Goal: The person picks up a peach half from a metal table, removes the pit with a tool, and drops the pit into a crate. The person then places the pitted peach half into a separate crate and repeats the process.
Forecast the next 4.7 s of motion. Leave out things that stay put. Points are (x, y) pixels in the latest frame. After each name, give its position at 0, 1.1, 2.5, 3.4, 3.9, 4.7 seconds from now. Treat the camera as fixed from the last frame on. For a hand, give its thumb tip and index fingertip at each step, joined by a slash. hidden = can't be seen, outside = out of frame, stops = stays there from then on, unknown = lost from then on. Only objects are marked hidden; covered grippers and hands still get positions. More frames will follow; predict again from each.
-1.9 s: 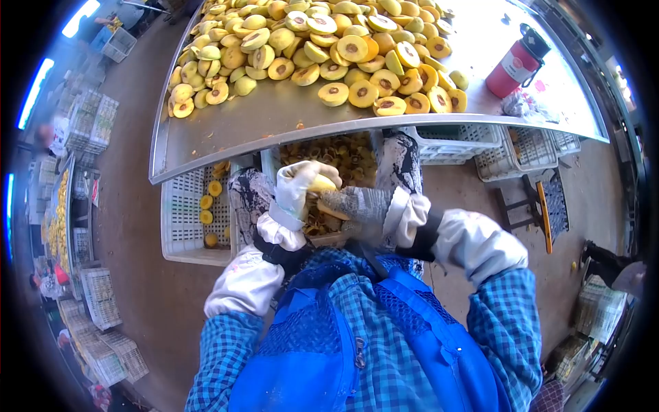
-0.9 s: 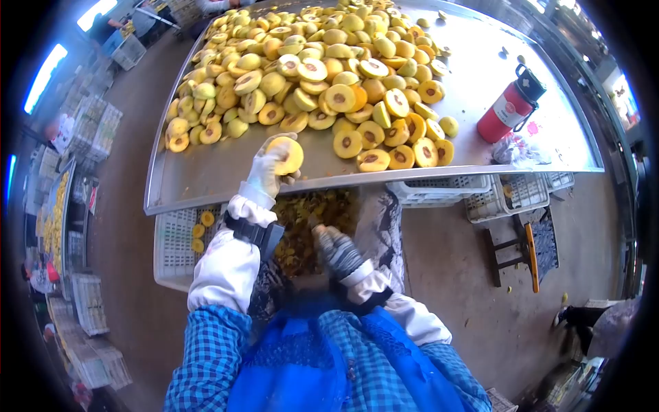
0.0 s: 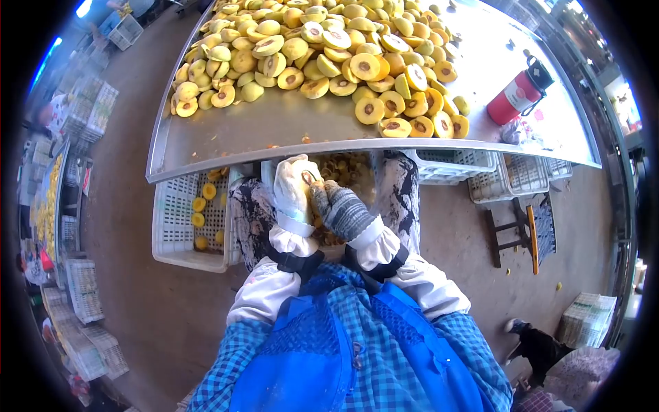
pitting tool with wooden handle: (313, 185) (339, 222) (312, 207) (298, 180) (310, 197) (313, 212)
yellow peach half: (307, 179) (333, 202) hidden hidden hidden hidden
yellow peach half: (315, 88) (315, 88) (323, 100) (287, 172) (297, 184) (283, 191)
left hand: (286, 166)/(297, 160) (330, 188)/(339, 194) (335, 101)/(307, 92) (252, 154)/(285, 151) (271, 162)/(302, 167) (260, 172)/(287, 167)
right hand: (314, 199)/(315, 187) (336, 228)/(328, 228) (315, 209)/(310, 219) (300, 185)/(314, 183) (307, 202)/(324, 201) (324, 198)/(307, 220)

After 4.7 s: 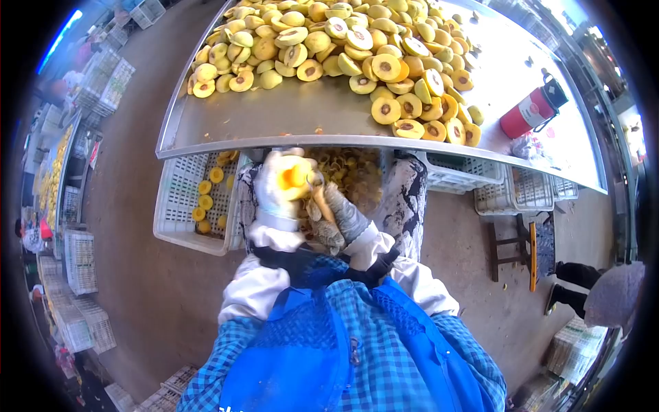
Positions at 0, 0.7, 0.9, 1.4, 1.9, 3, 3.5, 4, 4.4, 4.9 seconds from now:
pitting tool with wooden handle: (321, 201) (326, 197) (337, 190) (343, 133) (323, 177) (336, 193) (328, 200) (342, 216) (336, 221) (342, 174)
yellow peach half: (349, 65) (349, 65) (354, 69) (321, 155) (306, 166) (325, 188) (320, 186) (333, 192) (331, 193) (274, 192)
left hand: (272, 156)/(300, 154) (342, 71)/(344, 44) (347, 81)/(351, 62) (311, 140)/(325, 133) (278, 148)/(312, 147) (325, 160)/(335, 171) (311, 166)/(316, 170) (323, 170)/(337, 174) (316, 169)/(339, 175) (251, 167)/(286, 151)
right hand: (333, 189)/(314, 208) (330, 202)/(322, 198) (337, 195)/(329, 192) (334, 155)/(336, 133) (329, 187)/(334, 184) (340, 200)/(342, 196) (324, 206)/(324, 204) (353, 197)/(339, 224) (343, 208)/(329, 236) (334, 187)/(329, 187)

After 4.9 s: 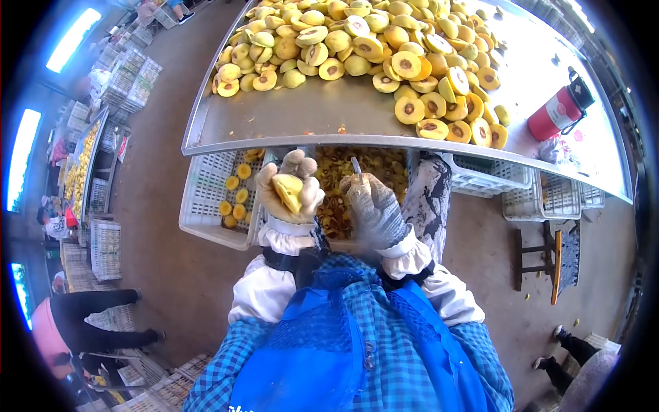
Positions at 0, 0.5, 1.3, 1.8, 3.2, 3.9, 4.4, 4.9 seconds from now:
pitting tool with wooden handle: (358, 175) (347, 190) (331, 188) (353, 181) (327, 181) (338, 187) (358, 207) (375, 188)
yellow peach half: (288, 192) (320, 192) (302, 198) hidden hidden hidden hidden hidden
yellow peach half: hidden hidden hidden hidden (317, 171) (340, 169) hidden hidden
left hand: (268, 167)/(300, 151) (302, 166)/(324, 161) (287, 177)/(303, 174) (348, 46)/(355, 11) (295, 153)/(313, 150) (319, 145)/(342, 154) (249, 140)/(232, 127) (412, 122)/(409, 99)
right hand: (350, 188)/(346, 188) (331, 201)/(341, 180) (315, 195)/(318, 189) (342, 193)/(350, 189) (321, 199)/(336, 191) (335, 191)/(328, 205) (366, 192)/(351, 209) (373, 190)/(368, 202)

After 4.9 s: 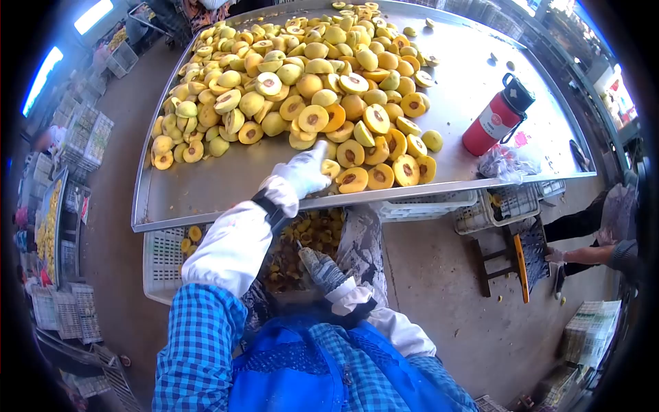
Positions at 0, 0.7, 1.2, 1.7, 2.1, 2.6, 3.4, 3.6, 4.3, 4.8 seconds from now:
pitting tool with wooden handle: (303, 250) (272, 239) (277, 246) (276, 246) (278, 245) (273, 243) (281, 263) (274, 256) (267, 297) (278, 270)
yellow peach half: (328, 169) (260, 232) (268, 239) (267, 234) (267, 233) (264, 233) (273, 239) (276, 239) (266, 265) hidden
left hand: (327, 180)/(323, 155) (236, 226)/(256, 217) (247, 220)/(261, 220) (247, 217)/(262, 218) (244, 219)/(258, 219) (244, 217)/(259, 218) (258, 220)/(274, 225) (259, 222)/(276, 229) (253, 246)/(273, 259) (183, 161)/(165, 138)
right hand: (301, 253)/(299, 264) (277, 257)/(275, 239) (275, 270)/(271, 248) (272, 267)/(271, 245) (273, 265)/(272, 243) (270, 267)/(267, 243) (279, 254)/(268, 261) (275, 259)/(272, 269) (268, 286)/(271, 305) (279, 275)/(276, 274)

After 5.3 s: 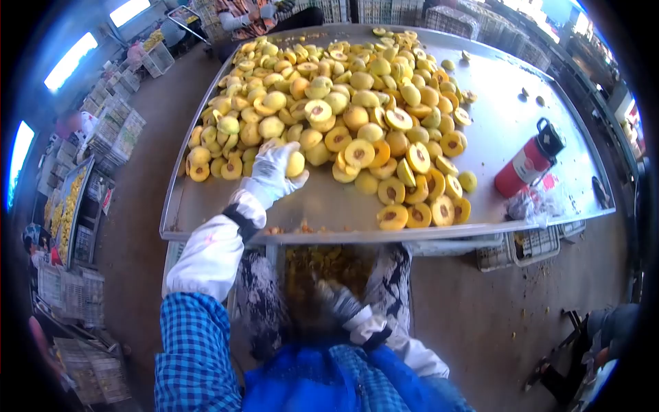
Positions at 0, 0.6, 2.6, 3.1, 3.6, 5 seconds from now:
pitting tool with wooden handle: (323, 287) (299, 264) (317, 293) hidden hidden (318, 255)
yellow peach half: (293, 163) (285, 259) (303, 281) hidden hidden hidden
yellow peach half: hidden (279, 189) (279, 189) (279, 189) (279, 189) (277, 243)
left hand: (302, 171)/(294, 145) (262, 243)/(288, 240) (294, 275)/(303, 275) (303, 282)/(304, 290) (301, 299)/(300, 299) (254, 225)/(281, 230)
right hand: (324, 294)/(317, 285) (305, 283)/(305, 269) (311, 301)/(310, 295) (284, 303)/(285, 296) (280, 314)/(285, 311) (309, 277)/(315, 264)

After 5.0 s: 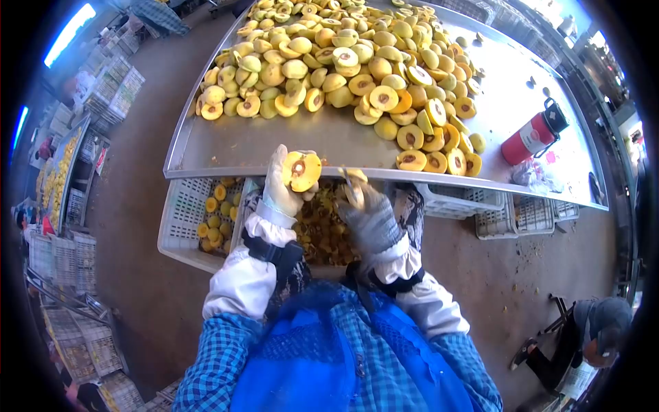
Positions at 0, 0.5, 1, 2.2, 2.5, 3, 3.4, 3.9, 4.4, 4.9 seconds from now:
pitting tool with wooden handle: (348, 181) (328, 196) (337, 213) (332, 228) (330, 239) (344, 263) (323, 238) (325, 222) (337, 236) (349, 201)
yellow peach half: (302, 171) (316, 192) (292, 206) (329, 220) (318, 217) (339, 239) (294, 221) (249, 206) hidden hidden
left hand: (283, 147)/(311, 154) (294, 181)/(307, 184) (266, 186)/(289, 183) (311, 198)/(330, 198) (307, 192)/(328, 196) (340, 226)/(346, 232) (275, 197)/(295, 198) (231, 188)/(248, 189) (331, 89)/(342, 73) (288, 118)/(313, 127)
right hand: (337, 203)/(343, 190) (311, 210)/(316, 197) (330, 226)/(327, 223) (332, 229)/(322, 237) (338, 227)/(326, 245) (343, 278)/(336, 266) (329, 246)/(322, 249) (321, 234)/(331, 226) (331, 243)/(331, 235) (346, 212)/(350, 207)

